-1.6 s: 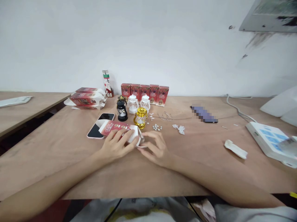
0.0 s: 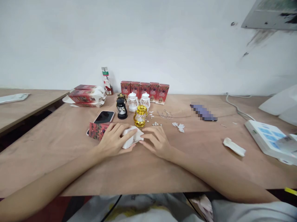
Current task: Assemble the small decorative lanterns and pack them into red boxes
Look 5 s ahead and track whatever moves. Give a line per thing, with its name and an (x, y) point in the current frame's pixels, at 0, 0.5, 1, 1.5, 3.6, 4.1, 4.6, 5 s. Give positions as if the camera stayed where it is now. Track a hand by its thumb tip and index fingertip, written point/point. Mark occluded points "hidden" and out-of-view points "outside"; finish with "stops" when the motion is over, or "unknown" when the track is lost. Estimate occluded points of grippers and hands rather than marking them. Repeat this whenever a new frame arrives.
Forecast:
red cardboard lantern box: (115, 133) (119, 134) (119, 138) (122, 140) (139, 130) stops
shiny gold lantern: (141, 116) (141, 116) (141, 116) (141, 116) (141, 116) (141, 116) (141, 116) (145, 110)
left hand: (134, 141)/(136, 132) (131, 145)/(134, 139) (136, 152)/(139, 145) (138, 160)/(137, 153) (142, 136)/(134, 115) (136, 140)/(127, 112) (139, 144)/(121, 115) (140, 144)/(121, 117)
right hand: (141, 140)/(141, 138) (147, 142)/(143, 141) (139, 152)/(141, 145) (137, 156)/(137, 136) (136, 151)/(146, 121) unknown

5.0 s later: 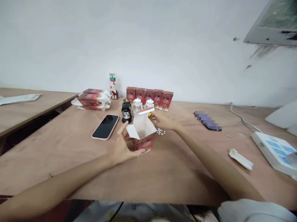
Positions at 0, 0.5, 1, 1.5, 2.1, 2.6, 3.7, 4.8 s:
red cardboard lantern box: (142, 134) (144, 134) (143, 139) (143, 138) (144, 137) (146, 137) (145, 134) (176, 102)
shiny gold lantern: (150, 116) (172, 93) (149, 115) (147, 122) (148, 134) hidden hidden hidden
left hand: (144, 149)/(128, 122) (145, 148)/(129, 120) (146, 148)/(132, 121) (146, 147)/(128, 119) (144, 148)/(138, 122) (143, 148)/(141, 125) (145, 149)/(143, 137) (144, 150)/(144, 135)
right hand: (148, 126)/(141, 112) (167, 98)/(170, 79) (150, 123)/(153, 95) (144, 130)/(143, 113) (150, 127)/(146, 127) (146, 125)/(143, 101) (149, 137)/(136, 121) (177, 100)/(182, 87)

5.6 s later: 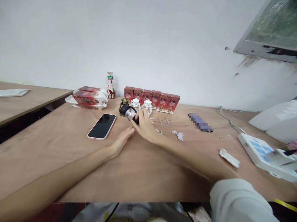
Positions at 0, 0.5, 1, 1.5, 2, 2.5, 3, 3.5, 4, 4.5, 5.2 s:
black lantern: (130, 114) (129, 132) (138, 130) (144, 128) (146, 131) (144, 134) stops
silver button battery: hidden hidden hidden hidden (152, 130) (147, 135) (145, 135) hidden hidden hidden hidden
silver button battery: hidden hidden hidden hidden hidden hidden hidden hidden (155, 132) (145, 135) hidden
right hand: (132, 121)/(133, 119) (153, 129)/(149, 130) (149, 129)/(146, 129) (154, 126)/(152, 127) (155, 133)/(152, 133) (149, 137)/(145, 138) (151, 134)/(149, 133) (154, 125)/(152, 124) (153, 127)/(154, 128) (147, 135)/(146, 137) (153, 131)/(153, 132)

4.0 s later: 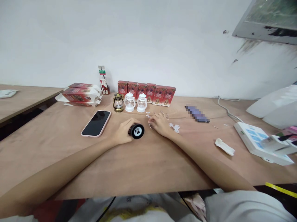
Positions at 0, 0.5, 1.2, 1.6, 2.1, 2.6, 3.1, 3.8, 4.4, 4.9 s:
black lantern: (136, 131) (136, 130) (135, 129) (136, 130) (136, 131) (134, 126) (134, 125) (138, 131) stops
silver button battery: (150, 126) (139, 130) hidden hidden hidden hidden hidden hidden hidden hidden
silver button battery: hidden hidden (150, 127) (143, 127) (139, 131) hidden hidden hidden hidden hidden
left hand: (133, 134)/(140, 126) (135, 132)/(140, 126) (133, 133)/(139, 125) (134, 133)/(140, 126) (134, 133)/(140, 126) (135, 129)/(137, 122) (137, 128)/(136, 121) (135, 134)/(141, 126) stops
right hand: (149, 121)/(149, 122) (140, 130)/(139, 132) (149, 125)/(149, 126) (144, 127)/(144, 129) (141, 130)/(139, 132) (142, 130)/(136, 125) (172, 127)/(165, 128) (140, 135)/(141, 135) (142, 133)/(141, 134) (143, 135)/(140, 135)

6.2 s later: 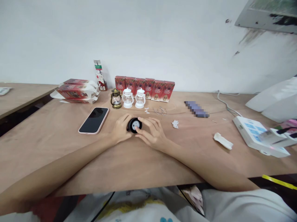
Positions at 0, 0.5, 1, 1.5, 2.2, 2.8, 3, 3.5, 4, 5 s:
black lantern: (134, 125) (137, 130) (137, 130) (137, 131) (137, 131) (136, 128) (136, 128) (136, 129) (136, 132) (136, 128)
white battery cover: (136, 125) (138, 130) (139, 131) (139, 131) (139, 130) (138, 129) (138, 129) (138, 130) (138, 132) (137, 129)
small white plastic tab: hidden hidden hidden hidden hidden (142, 126) (141, 129) (140, 130) (140, 132) hidden
left hand: (133, 129)/(137, 120) (133, 132)/(139, 124) (133, 132)/(138, 125) (131, 134)/(138, 125) (130, 134)/(139, 125) (132, 132)/(138, 124) (133, 131)/(138, 124) (133, 132)/(139, 124) (134, 134)/(139, 126) (133, 130)/(138, 122)
right hand: (137, 133)/(136, 130) (138, 135)/(137, 131) (138, 134)/(138, 131) (151, 107)/(151, 109) (146, 109)/(148, 110) (145, 127)/(145, 128) (142, 128)/(143, 128) (140, 129)/(142, 129) (139, 129)/(143, 131) (159, 114)/(163, 111)

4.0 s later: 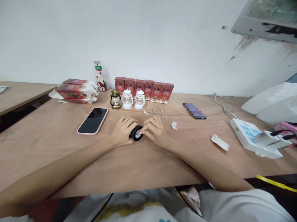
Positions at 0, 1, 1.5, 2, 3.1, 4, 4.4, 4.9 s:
black lantern: (136, 133) (136, 129) (133, 124) (120, 112) (130, 117) (131, 118) (131, 117) (139, 119)
white battery cover: (138, 133) (137, 129) (134, 125) hidden hidden hidden hidden hidden
thin wire lantern handle: hidden (162, 113) (164, 112) (144, 136) (145, 125) (146, 124) (146, 123) hidden
left hand: (134, 135)/(139, 127) (132, 131)/(137, 123) (134, 126)/(134, 119) (119, 106)/(120, 106) (127, 110)/(133, 115) (130, 111)/(134, 115) (129, 111)/(133, 115) (141, 126)/(133, 118)
right hand: (139, 130)/(142, 132) (159, 115)/(162, 112) (164, 110)/(166, 114) (141, 131)/(142, 129) (140, 129)/(141, 117) (142, 127)/(142, 116) (143, 127)/(142, 117) (149, 123)/(142, 116)

